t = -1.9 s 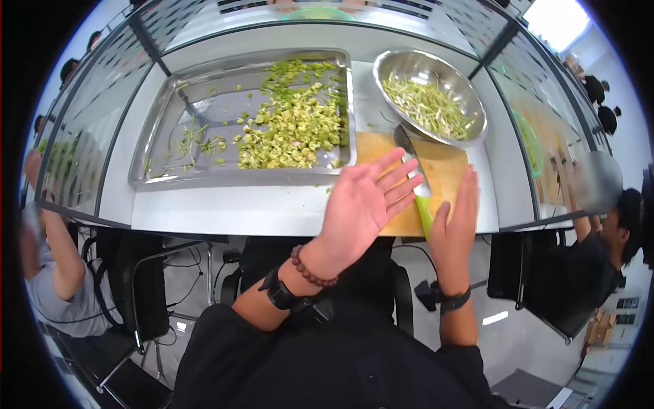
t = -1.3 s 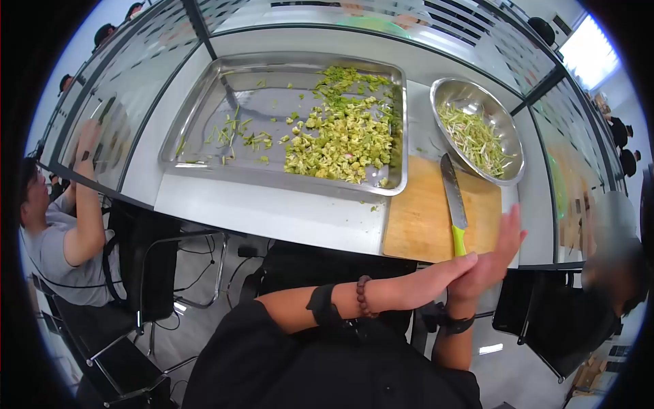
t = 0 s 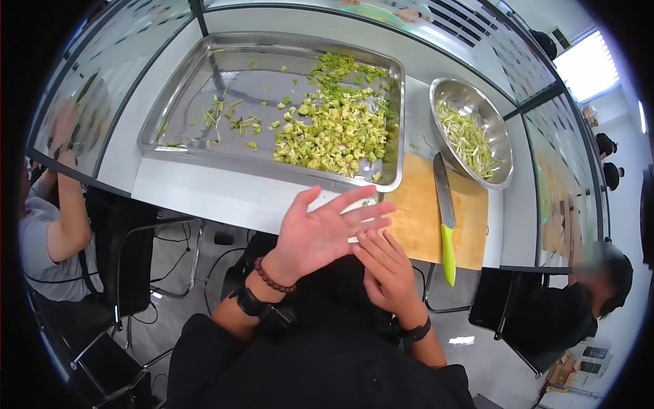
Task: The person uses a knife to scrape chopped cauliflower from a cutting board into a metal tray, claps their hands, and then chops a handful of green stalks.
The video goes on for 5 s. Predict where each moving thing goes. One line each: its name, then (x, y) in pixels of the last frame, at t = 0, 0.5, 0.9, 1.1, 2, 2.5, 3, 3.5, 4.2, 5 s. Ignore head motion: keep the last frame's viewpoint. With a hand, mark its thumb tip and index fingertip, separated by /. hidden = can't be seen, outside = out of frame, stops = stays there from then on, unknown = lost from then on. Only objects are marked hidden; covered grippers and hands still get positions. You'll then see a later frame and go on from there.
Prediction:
handful of green stalks: hidden hidden hidden hidden hidden hidden hidden hidden (462, 97) (479, 100)
left hand: (316, 182)/(375, 185) (376, 247)/(404, 260) (398, 265)/(414, 259) (404, 267)/(416, 269) (446, 354)/(466, 346) (491, 342)/(497, 333) (429, 196)/(432, 190) (446, 135)/(445, 118) (457, 105)/(455, 92) (475, 104)/(477, 93)
right hand: (371, 268)/(356, 245) (363, 296)/(355, 290) (405, 262)/(393, 279) (399, 283)/(387, 298) (475, 253)/(473, 251) (445, 255)/(455, 249) (443, 257)/(453, 255) stops

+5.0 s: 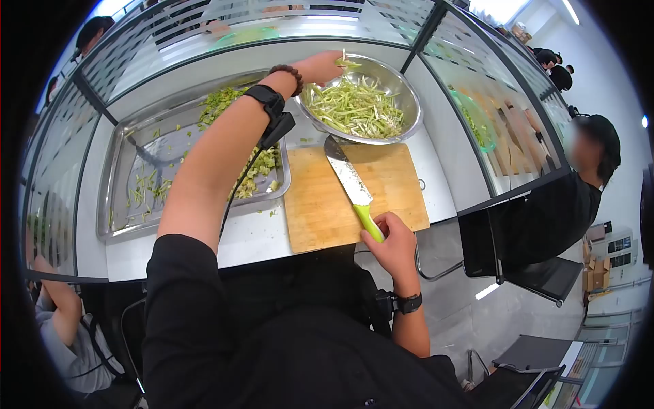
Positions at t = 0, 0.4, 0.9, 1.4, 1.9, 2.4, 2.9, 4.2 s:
knife with green handle: (357, 191) (357, 192) (391, 215) (396, 219) (401, 223) (369, 204) (357, 201) (352, 193)
handful of green stalks: (345, 64) (337, 74) (335, 84) (341, 184) (332, 197) (334, 197) (331, 196) (333, 192)
left hand: (343, 70)/(345, 58) (338, 78)/(334, 76) (337, 93)/(335, 75) (333, 194)/(344, 177) (323, 187)/(321, 182) (318, 201)/(333, 186) (324, 202)/(323, 182) (336, 213)/(330, 188)
right hand: (367, 232)/(379, 227) (370, 235)/(380, 228) (402, 257)/(410, 252) (414, 259)/(419, 254) (412, 266)/(407, 259) (393, 230)/(396, 222) (383, 223)/(387, 214) (376, 211)/(381, 204)

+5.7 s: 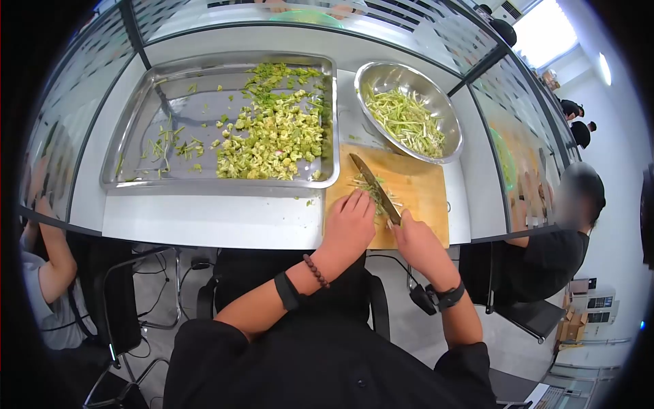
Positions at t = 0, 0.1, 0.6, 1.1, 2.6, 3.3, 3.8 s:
knife with green handle: (388, 207) (394, 212) (394, 215) (389, 209) (392, 211) (359, 214) (361, 214)
left hand: (369, 221)/(371, 201) (369, 220)/(371, 200) (369, 221)/(371, 202) (364, 219)/(369, 204) (350, 234)/(357, 223) (341, 237)/(338, 212) (339, 239)/(338, 212)
right hand: (401, 230)/(409, 228) (399, 230)/(406, 227) (398, 232)/(407, 229) (396, 229)/(407, 226) (399, 238)/(407, 232) (363, 238)/(370, 227) (365, 233)/(372, 227)

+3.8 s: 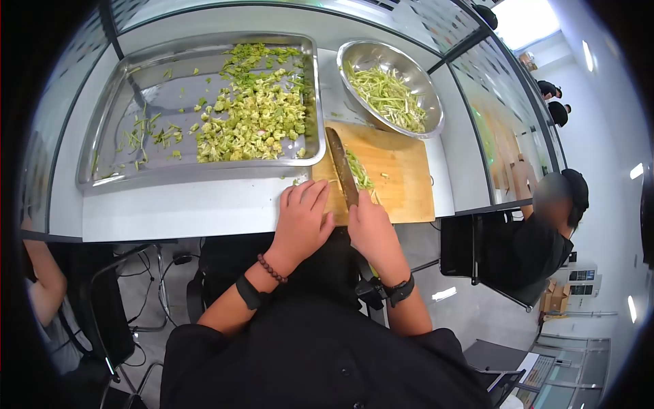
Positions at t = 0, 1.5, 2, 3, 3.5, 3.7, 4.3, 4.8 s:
knife with green handle: (349, 190) (342, 197) (350, 198) (378, 192) (370, 183) (371, 181) (374, 180) (363, 182)
left hand: (329, 216)/(327, 189) (311, 215)/(322, 197) (306, 211)/(319, 199) (361, 203)/(356, 197) (358, 198)/(355, 195) stops
right hand: (355, 208)/(361, 202) (344, 212)/(349, 194) (354, 212)/(361, 199) (380, 209)/(392, 173) (373, 211)/(383, 171) (375, 215)/(383, 176) (379, 202)/(387, 164) (367, 208)/(373, 170)

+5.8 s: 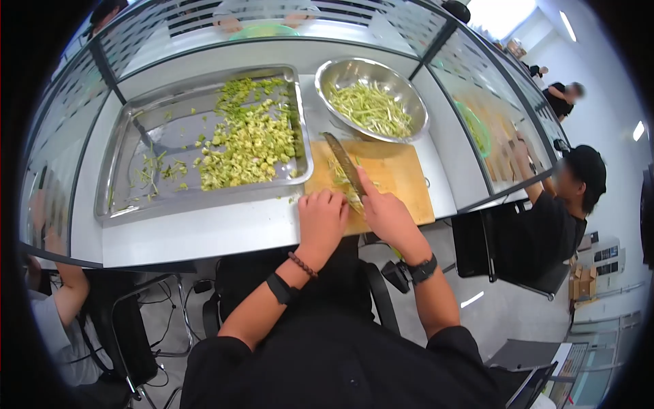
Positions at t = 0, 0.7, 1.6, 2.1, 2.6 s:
left hand: (345, 206)/(342, 204) (345, 203)/(343, 200) (342, 205)/(339, 203) (343, 208)/(344, 188) (338, 208)/(334, 179)
right hand: (367, 203)/(365, 166) (372, 206)/(366, 171) (367, 206)/(362, 173) (365, 199)/(366, 166) (367, 215)/(366, 180)

